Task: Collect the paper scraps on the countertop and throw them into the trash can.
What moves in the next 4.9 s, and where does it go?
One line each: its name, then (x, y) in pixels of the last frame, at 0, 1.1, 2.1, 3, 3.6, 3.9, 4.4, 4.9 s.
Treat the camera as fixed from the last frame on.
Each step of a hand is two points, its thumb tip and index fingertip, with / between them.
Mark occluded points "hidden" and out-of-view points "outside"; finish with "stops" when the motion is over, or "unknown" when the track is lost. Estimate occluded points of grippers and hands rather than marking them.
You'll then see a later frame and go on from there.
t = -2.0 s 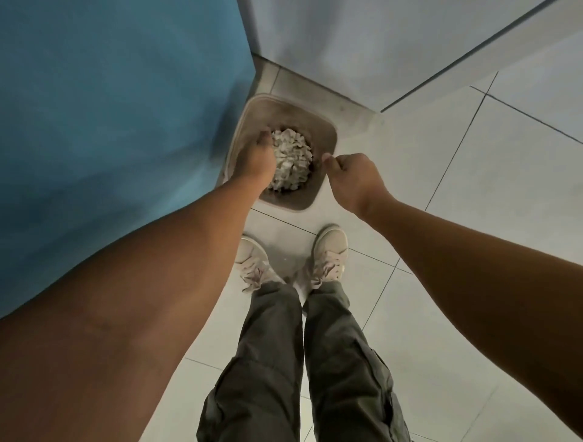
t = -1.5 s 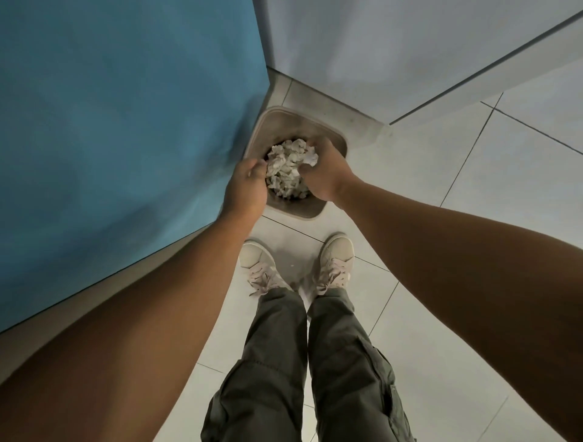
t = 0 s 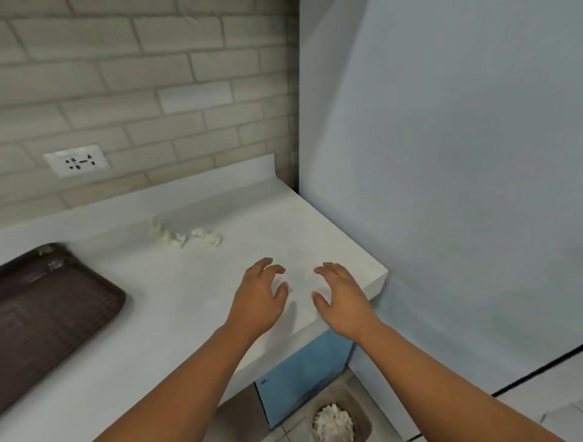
crumpled white paper scrap: (211, 240) hidden (198, 222) (335, 268) (415, 356) (404, 391) outside (364, 427)
crumpled white paper scrap: (198, 234) (198, 234) (199, 258) hidden hidden hidden (335, 419) hidden
left hand: (285, 281)/(284, 267) (150, 254)/(153, 249) (185, 252)/(191, 246) (310, 252)/(302, 285) (372, 338)/(358, 366) (347, 398)/(349, 407) (339, 421)/(338, 416) (325, 424)/(328, 412)
right hand: (314, 291)/(315, 267) (196, 239)/(198, 233) (205, 228)/(216, 239) (336, 277)/(327, 278) (408, 359)/(395, 362) (403, 404)/(391, 397) outside (360, 435)/(358, 427)

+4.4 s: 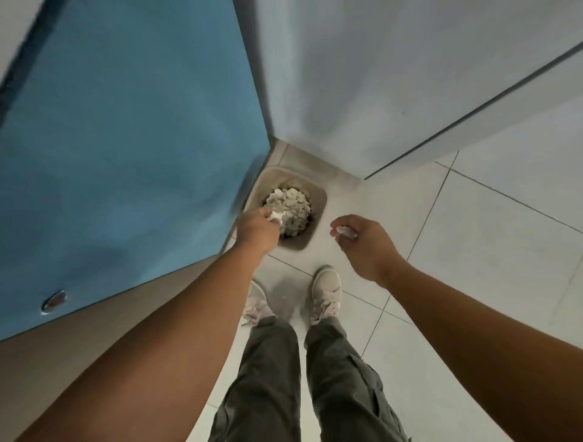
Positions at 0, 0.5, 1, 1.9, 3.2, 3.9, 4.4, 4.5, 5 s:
crumpled white paper scrap: (346, 232) (319, 214) hidden hidden hidden hidden hidden hidden hidden
left hand: (280, 220)/(277, 214) (265, 230)/(264, 213) (267, 215)/(262, 195) unknown
right hand: (341, 235)/(330, 227) (314, 217)/(309, 208) (312, 217)/(317, 198) unknown

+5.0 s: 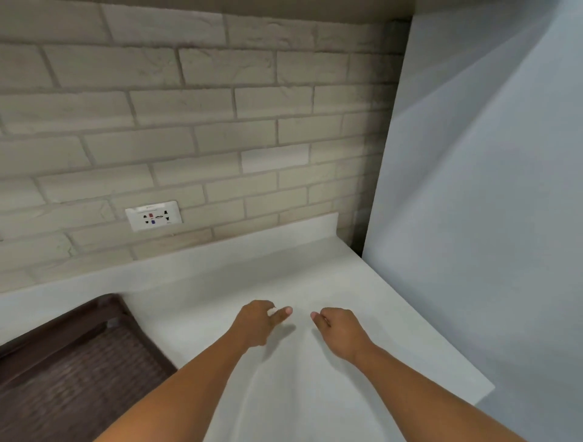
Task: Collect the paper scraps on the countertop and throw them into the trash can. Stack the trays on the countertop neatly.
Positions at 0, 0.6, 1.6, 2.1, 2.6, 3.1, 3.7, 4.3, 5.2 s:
left hand: (291, 304)/(270, 324) (461, 406)/outside outside outside outside outside outside/(442, 425) outside/(133, 430) outside
right hand: (314, 312)/(331, 331) (493, 424)/outside outside outside outside outside outside/(482, 431) outside/(210, 412) outside

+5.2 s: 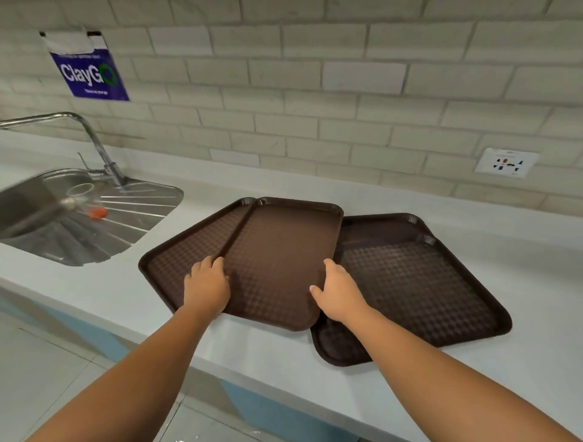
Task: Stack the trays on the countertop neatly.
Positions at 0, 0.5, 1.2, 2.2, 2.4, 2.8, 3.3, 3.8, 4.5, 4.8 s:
brown plastic tray: (278, 262) (273, 257) (455, 256) outside outside outside outside stops
dark brown plastic tray: (410, 296) (410, 296) (410, 296) (410, 296) (410, 296) (410, 296) (410, 296) (410, 296) (374, 294) (397, 283)
left hand: (226, 273)/(221, 259) (208, 271)/(211, 269) (364, 236)/(360, 228) (577, 364)/(563, 358) (576, 376)/(566, 370) (563, 373)/(555, 358) outside/(581, 320) (386, 287)/(382, 270) (309, 282)/(299, 282) (340, 267)/(323, 256)
right hand: (311, 284)/(327, 257) (327, 276)/(328, 255) (558, 254)/(555, 242) outside outside outside outside (522, 312)/(516, 297) (479, 304)/(482, 300) (528, 304)/(525, 307)

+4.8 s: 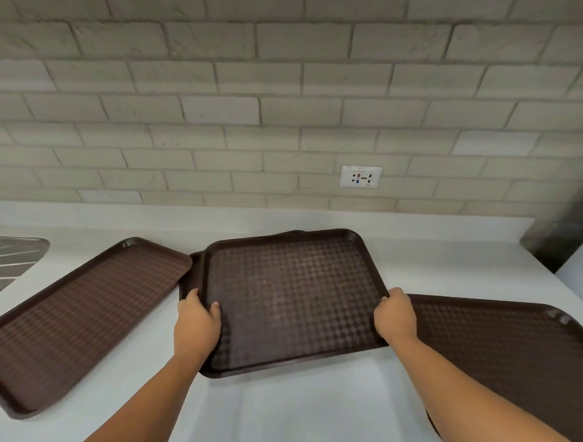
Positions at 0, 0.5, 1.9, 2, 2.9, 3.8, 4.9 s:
dark brown plastic tray: (291, 301) (394, 315) (447, 343) stops
brown plastic tray: (87, 319) (87, 319) (87, 319) (87, 319) (87, 319) (85, 323) (268, 258)
left hand: (215, 301)/(199, 292) (331, 311)/(321, 306) (430, 355)/(405, 331) (423, 351)/(399, 324) (107, 373)/(94, 359) outside (166, 267)/(166, 256)
right hand: (386, 299)/(384, 302) (543, 333)/(538, 329) outside (564, 360)/(559, 337) (213, 318)/(214, 300) (165, 275)/(165, 256) (357, 243)/(356, 247)

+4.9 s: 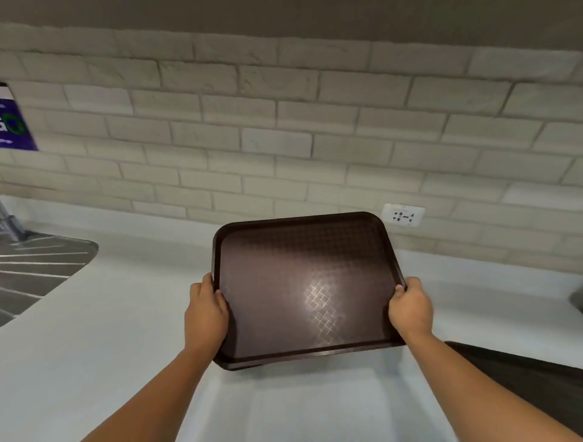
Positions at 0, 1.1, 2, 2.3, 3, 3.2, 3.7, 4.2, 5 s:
brown plastic tray: (308, 288) (534, 430) (545, 430) stops
brown plastic tray: (293, 312) (293, 312) (293, 312) (293, 312) (289, 315) (289, 318) (326, 322) (455, 387) outside
left hand: (216, 289)/(216, 277) (472, 410)/(471, 409) (438, 370)/(421, 346) (344, 341)/(334, 322) (220, 322)/(217, 315) (215, 314)/(215, 315) (247, 307)/(250, 297) (353, 355)/(356, 337) (470, 424)/(469, 413)
right hand: (403, 286)/(401, 290) outside (582, 412)/(578, 387) (452, 349)/(445, 330) (355, 325)/(367, 311) (362, 325)/(370, 323) (427, 336)/(427, 343) outside outside

